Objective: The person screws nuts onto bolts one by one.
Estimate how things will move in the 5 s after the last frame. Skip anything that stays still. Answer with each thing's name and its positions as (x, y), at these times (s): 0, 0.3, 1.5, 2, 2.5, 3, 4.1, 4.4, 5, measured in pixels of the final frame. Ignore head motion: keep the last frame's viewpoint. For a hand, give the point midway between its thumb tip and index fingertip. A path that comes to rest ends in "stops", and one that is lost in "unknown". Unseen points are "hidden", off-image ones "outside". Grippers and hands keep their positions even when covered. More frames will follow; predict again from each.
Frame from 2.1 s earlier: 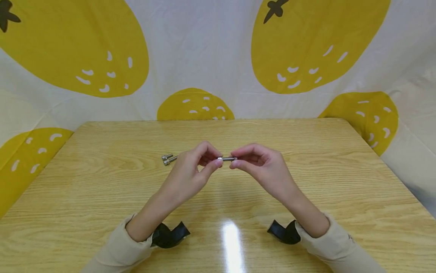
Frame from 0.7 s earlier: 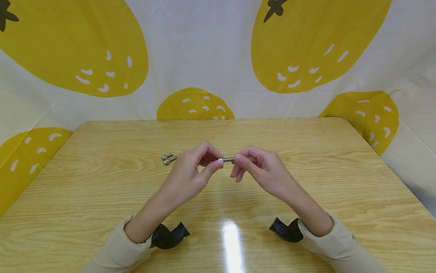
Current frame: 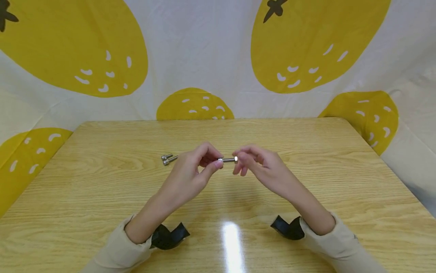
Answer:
right hand: (235, 159) (234, 163) (236, 161) (235, 164) (233, 163) (234, 168) (236, 168) (234, 168) (236, 164)

